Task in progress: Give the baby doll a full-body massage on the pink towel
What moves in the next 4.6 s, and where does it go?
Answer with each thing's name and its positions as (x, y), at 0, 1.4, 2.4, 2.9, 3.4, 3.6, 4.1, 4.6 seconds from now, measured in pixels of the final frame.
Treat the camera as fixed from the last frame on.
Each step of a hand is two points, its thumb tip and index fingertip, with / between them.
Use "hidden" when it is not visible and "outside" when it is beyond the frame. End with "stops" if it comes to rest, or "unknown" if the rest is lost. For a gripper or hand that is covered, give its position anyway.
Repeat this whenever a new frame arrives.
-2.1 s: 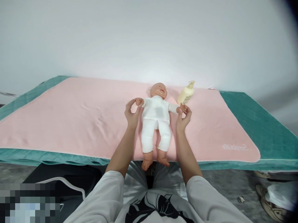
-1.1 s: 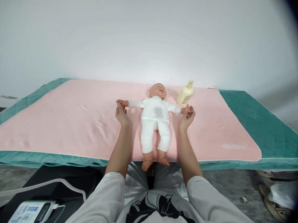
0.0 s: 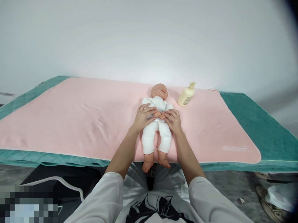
left hand: (156, 117)/(158, 111) (117, 107)/(122, 106) (154, 115)/(157, 110) (155, 115)/(157, 110) (146, 107)/(143, 102) (132, 102)/(130, 99) (121, 107)/(122, 106) (121, 107)/(122, 105)
right hand: (163, 117)/(161, 113) (193, 113)/(193, 113) (164, 116)/(163, 113) (164, 116)/(163, 113) (178, 111)/(183, 107) (184, 111)/(189, 107) (192, 112)/(193, 113) (192, 113)/(191, 113)

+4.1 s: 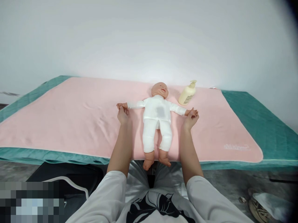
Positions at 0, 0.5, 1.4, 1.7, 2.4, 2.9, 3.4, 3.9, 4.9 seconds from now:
left hand: (121, 106)/(123, 105) (122, 106)/(123, 104) (152, 110)/(152, 105) (153, 113)/(154, 108) (150, 109)/(149, 104) (131, 101)/(130, 98) (121, 105)/(125, 105) (125, 102)/(125, 100) (153, 114)/(156, 111)
right hand: (193, 111)/(194, 111) (193, 111)/(192, 112) (169, 114)/(167, 110) (166, 115)/(165, 111) (172, 112)/(173, 107) (188, 109)/(192, 108) (191, 111)/(191, 111) (187, 109)/(190, 106) (165, 116)/(162, 112)

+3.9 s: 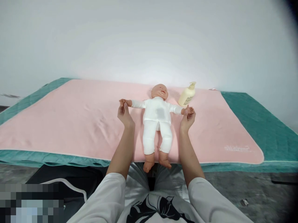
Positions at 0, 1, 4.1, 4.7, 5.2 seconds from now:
left hand: (125, 104)/(126, 101) (153, 115)/(156, 112) (145, 100)/(145, 95) (141, 93)/(129, 86) (137, 102)/(123, 97)
right hand: (187, 110)/(190, 108) (165, 117)/(162, 113) unknown

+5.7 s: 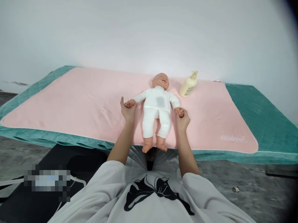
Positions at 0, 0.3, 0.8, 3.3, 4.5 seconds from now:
left hand: (137, 104)/(123, 97) (138, 108)/(130, 100) (136, 104)/(126, 97) (144, 82)/(136, 77) (138, 104)/(128, 96)
right hand: (177, 112)/(180, 108) (178, 114)/(179, 112) (179, 108)/(188, 104) unknown

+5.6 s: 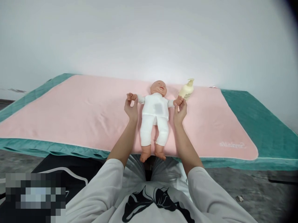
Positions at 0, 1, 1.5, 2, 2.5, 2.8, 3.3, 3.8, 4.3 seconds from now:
left hand: (136, 99)/(131, 94) (146, 95)/(145, 96) (142, 89)/(136, 87) (135, 92)/(132, 92) (134, 102)/(131, 103) (135, 111)/(131, 110) (137, 116)/(133, 114) (134, 103)/(129, 99) (142, 90)/(131, 83)
right hand: (176, 104)/(183, 98) (171, 93)/(170, 90) (172, 94)/(179, 88) (177, 99)/(184, 94) (177, 112)/(179, 109) (176, 120)/(178, 114) (175, 121)/(178, 115) (177, 107)/(183, 101) (174, 95)/(178, 89)

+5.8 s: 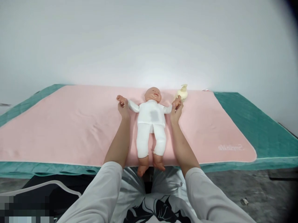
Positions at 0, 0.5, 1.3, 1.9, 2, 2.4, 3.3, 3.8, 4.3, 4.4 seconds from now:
right hand: (174, 104)/(180, 98) (174, 119)/(181, 114) (180, 120)/(178, 121) (187, 119)/(183, 116) (186, 119)/(183, 115) (184, 119)/(183, 114) (186, 118)/(182, 116) (182, 119)/(182, 115) (183, 118)/(180, 119) (184, 119)/(180, 119)

